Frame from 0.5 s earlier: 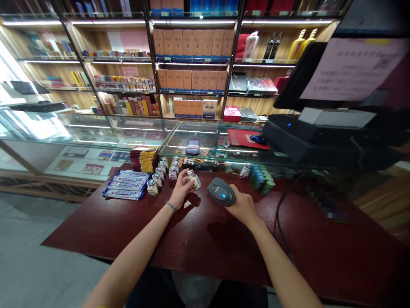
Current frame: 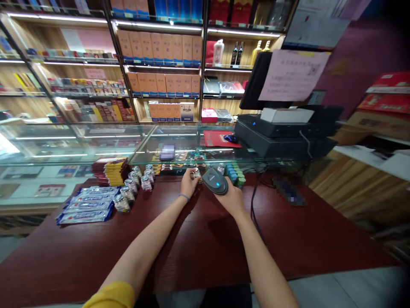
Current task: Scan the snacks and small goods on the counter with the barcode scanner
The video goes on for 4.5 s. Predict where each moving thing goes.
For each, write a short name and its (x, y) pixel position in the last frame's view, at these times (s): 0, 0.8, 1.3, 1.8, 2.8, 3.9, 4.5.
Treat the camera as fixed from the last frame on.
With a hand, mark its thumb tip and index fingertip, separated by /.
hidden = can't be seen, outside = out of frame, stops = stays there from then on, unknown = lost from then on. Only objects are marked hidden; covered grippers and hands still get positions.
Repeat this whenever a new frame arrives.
gray handheld barcode scanner: (215, 181) (237, 175) (234, 174) (220, 178) (192, 195) (187, 208) (198, 195)
small wrapped gum bottle, yellowish label: (195, 175) (212, 170) (212, 171) hidden hidden hidden hidden
small wrapped gum bottle, pink label: (146, 184) (146, 184) (146, 184) (146, 184) (146, 181) hidden (159, 186)
left hand: (200, 177)/(196, 171) (212, 174)/(214, 165) (211, 177)/(209, 163) (180, 185)/(177, 175) (157, 190)/(146, 175) unknown
right hand: (214, 189)/(219, 181) (231, 181)/(240, 175) (230, 181)/(237, 174) (215, 186)/(222, 177) (192, 205)/(194, 197) (196, 213)/(191, 206) (199, 201)/(201, 192)

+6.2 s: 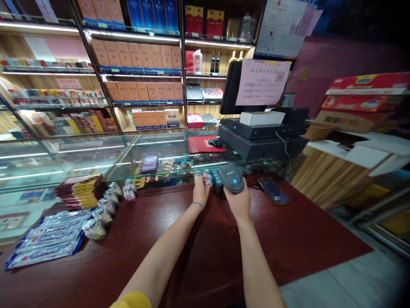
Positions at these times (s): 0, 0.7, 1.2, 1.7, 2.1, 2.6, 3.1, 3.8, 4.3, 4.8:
gray handheld barcode scanner: (231, 178) (223, 180) (199, 190) (178, 207) (178, 208) (172, 219) (165, 236) (189, 199) (209, 185) (219, 181)
small wrapped gum bottle, yellowish label: (94, 229) (94, 229) (94, 229) (94, 228) (93, 228) (114, 227) (119, 226) (143, 209) (187, 187) (198, 182)
left hand: (210, 186)/(207, 178) (199, 190)/(193, 180) (141, 207)/(135, 199) (85, 226)/(69, 222) (104, 231)/(86, 221) (104, 231)/(110, 211) (112, 229)/(116, 211) (145, 212)/(137, 198) (191, 194)/(185, 183) (200, 190)/(199, 179)
right hand: (225, 186)/(232, 178) (218, 188)/(224, 179) (194, 200)/(200, 187) (175, 219)/(178, 205) (176, 219)/(179, 207) (174, 227)/(173, 211) (173, 240)/(166, 231) (188, 209)/(191, 197) (206, 194)/(211, 183) (214, 188)/(219, 181)

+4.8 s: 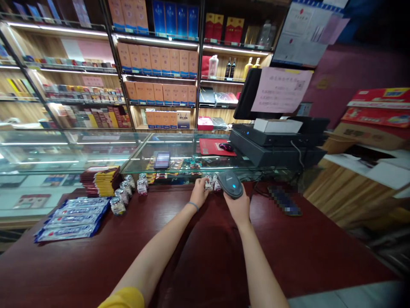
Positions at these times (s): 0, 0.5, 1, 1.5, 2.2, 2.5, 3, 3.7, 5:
gray handheld barcode scanner: (231, 184) (231, 184) (222, 187) (197, 199) (183, 213) (181, 217) (174, 232) (202, 196) (236, 184)
small wrapped gum bottle, yellowish label: (118, 206) (118, 206) (118, 206) (117, 205) (117, 204) (128, 205) (134, 208) (162, 200) (210, 191)
left hand: (209, 191)/(210, 181) (209, 192)/(209, 178) (186, 195)/(184, 184) (124, 204)/(119, 198) (123, 210)/(112, 199) (123, 210)/(121, 194) (129, 213)/(131, 196) (167, 206)/(160, 191) (211, 197)/(211, 186)
right hand: (225, 190)/(231, 184) (225, 191)/(230, 184) (215, 194)/(223, 186) (193, 209)/(198, 195) (183, 222)/(186, 211) (184, 224)/(183, 208) (184, 234)/(177, 225) (202, 204)/(206, 193) (229, 190)/(237, 184)

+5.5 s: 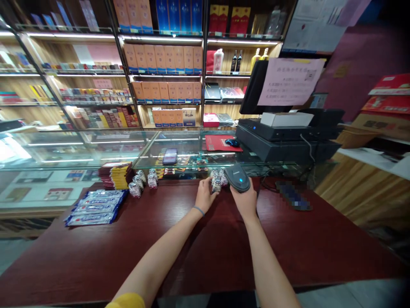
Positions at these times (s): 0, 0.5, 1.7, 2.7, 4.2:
gray handheld barcode scanner: (237, 178) (221, 183) (193, 201) (195, 200) (256, 176)
small wrapped gum bottle, pink label: (135, 190) (135, 190) (136, 186) (156, 194) (227, 181)
left hand: (216, 192)/(212, 177) (168, 187)/(162, 177) (139, 192)/(131, 180) (153, 197)/(151, 184) (232, 189)/(235, 185)
right hand: (232, 184)/(239, 177) (215, 190)/(222, 180) (192, 209)/(195, 198) (199, 207)/(198, 197) (247, 181)/(255, 176)

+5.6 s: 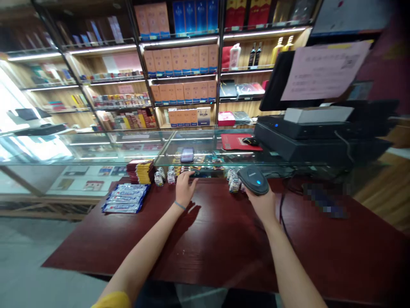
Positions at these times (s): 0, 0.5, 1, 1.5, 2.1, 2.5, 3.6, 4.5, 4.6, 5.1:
gray handheld barcode scanner: (254, 181) (224, 190) (218, 195) (209, 206) (222, 193) (266, 178) (281, 178) (233, 184) (225, 187) (212, 194)
small wrapped gum bottle, pink label: (171, 177) (171, 177) (172, 178) (182, 183) (187, 185) (231, 192) (249, 190) stops
left hand: (196, 179)/(195, 173) (172, 183)/(166, 172) (174, 182)/(171, 173) (177, 183)/(181, 177) (186, 187)/(182, 177) (232, 196)/(230, 187) (248, 197)/(253, 184) (178, 180)/(174, 173) (173, 180)/(168, 174) (173, 180)/(168, 171)
right hand: (244, 186)/(252, 178) (221, 198)/(225, 186) (217, 203)/(219, 195) (217, 212)/(212, 200) (223, 201)/(225, 192) (257, 185)/(267, 178) (270, 183)/(279, 180) (227, 192)/(233, 183) (221, 194)/(226, 185) (210, 202)/(214, 195)

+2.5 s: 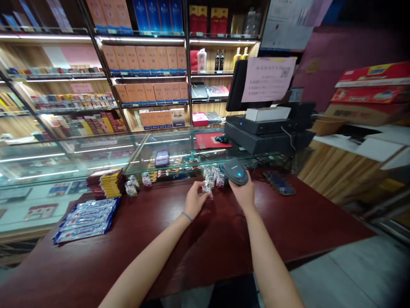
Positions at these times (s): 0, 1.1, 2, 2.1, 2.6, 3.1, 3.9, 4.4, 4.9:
gray handheld barcode scanner: (235, 172) (247, 170) (208, 181) (201, 185) (189, 194) (190, 197) (187, 206) (191, 199) (217, 178)
small wrapped gum bottle, pink label: (207, 189) (223, 185) (221, 186) (221, 186) (221, 186) (221, 186) (221, 186) (221, 186) hidden
small wrapped gum bottle, pink label: (146, 180) (146, 180) (145, 181) (145, 181) (145, 181) (148, 178) (161, 182) (157, 183) (179, 179)
left hand: (209, 193)/(206, 185) (223, 192)/(226, 178) (154, 186)/(149, 180) (147, 188)/(142, 182) (149, 187)/(141, 178) (153, 185)/(151, 175) (157, 185)/(157, 174) (155, 182)/(154, 176) (180, 179)/(174, 170)
right hand: (229, 179)/(236, 171) (239, 176)/(246, 172) (203, 190)/(208, 181) (198, 194)/(202, 183) (189, 203)/(192, 195) (190, 203)/(192, 196) (195, 210)/(191, 203) (197, 205)/(194, 195) (214, 185)/(219, 176)

